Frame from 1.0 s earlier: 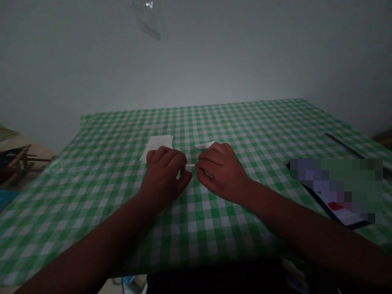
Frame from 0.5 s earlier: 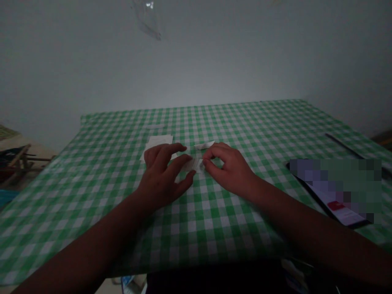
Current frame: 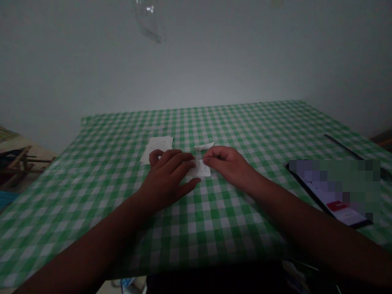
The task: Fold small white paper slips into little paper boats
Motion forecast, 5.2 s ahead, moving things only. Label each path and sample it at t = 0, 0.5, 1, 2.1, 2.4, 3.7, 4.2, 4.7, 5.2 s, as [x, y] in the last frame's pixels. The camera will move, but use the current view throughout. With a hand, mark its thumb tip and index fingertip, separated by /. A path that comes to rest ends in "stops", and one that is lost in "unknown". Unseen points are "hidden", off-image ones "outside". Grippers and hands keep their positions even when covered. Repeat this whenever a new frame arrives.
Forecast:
small white paper slip: [197, 168] [197, 166] [196, 166] [197, 177] stops
left hand: [197, 177]/[195, 167] [195, 175]/[194, 166] [185, 169]/[189, 167] [194, 179]/[200, 178] [197, 186]/[199, 182] [193, 190]/[199, 185] [199, 185]/[196, 183] stops
right hand: [204, 159]/[206, 165] [208, 160]/[202, 160] [207, 163]/[203, 160] [208, 177]/[199, 180] [204, 181]/[200, 183] [212, 186]/[207, 189] [206, 179]/[203, 183] [202, 175]/[203, 175] [202, 175]/[203, 174]

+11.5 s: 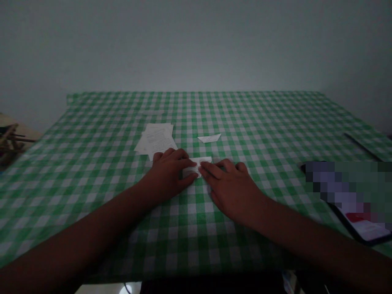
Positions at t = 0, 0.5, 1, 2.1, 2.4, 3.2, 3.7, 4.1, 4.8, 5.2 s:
right hand: [211, 185]/[200, 170] [211, 183]/[201, 170] [211, 184]/[200, 169] [206, 189]/[200, 167] [206, 189]/[200, 169] [208, 189]/[199, 168] [209, 190]/[199, 172] [211, 188]/[199, 171] [217, 174]/[205, 171] [221, 166]/[213, 158]

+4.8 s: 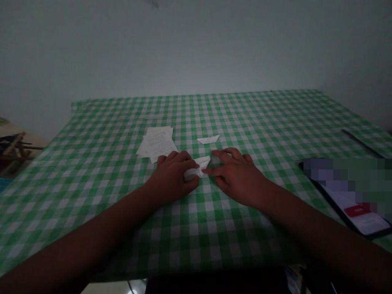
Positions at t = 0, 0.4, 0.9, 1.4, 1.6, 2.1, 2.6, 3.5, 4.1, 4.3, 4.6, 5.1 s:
right hand: [217, 175]/[205, 171] [220, 167]/[213, 159] [205, 171]/[206, 168] [201, 178]/[205, 175] [205, 173]/[207, 174] [204, 173]/[208, 172] [213, 158]/[217, 161] [210, 165]/[215, 166] [209, 167]/[214, 168] [208, 169]/[214, 170] [204, 175]/[210, 177] [204, 175]/[210, 177]

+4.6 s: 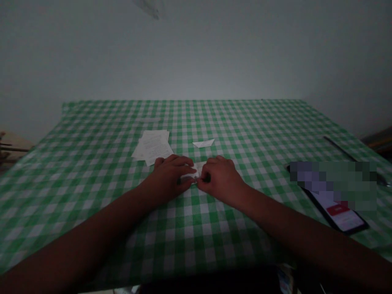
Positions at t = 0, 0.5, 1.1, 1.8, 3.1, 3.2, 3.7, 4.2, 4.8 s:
right hand: [199, 178]/[205, 180] [200, 178]/[205, 180] [203, 173]/[207, 176] [205, 171]/[203, 171] [212, 186]/[196, 184] [211, 185]/[195, 182] [213, 187]/[194, 183] [213, 187]/[196, 184] [211, 185]/[194, 182]

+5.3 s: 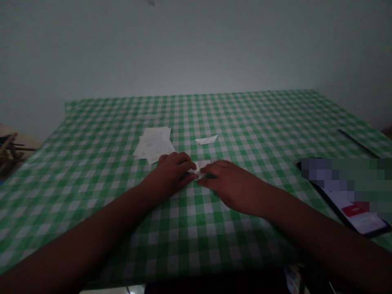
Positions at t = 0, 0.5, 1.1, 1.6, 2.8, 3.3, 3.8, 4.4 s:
left hand: [194, 176]/[196, 171] [193, 177]/[195, 171] [194, 175]/[194, 173] [195, 176]/[195, 174] [193, 177]/[195, 173] [193, 175]/[194, 171] [188, 171]/[193, 171] [187, 175]/[193, 171]
right hand: [214, 188]/[197, 184] [213, 185]/[197, 181] [213, 190]/[198, 182] [211, 188]/[197, 181] [214, 184]/[195, 182] [217, 187]/[197, 184] [215, 188]/[196, 184] [199, 185]/[195, 179]

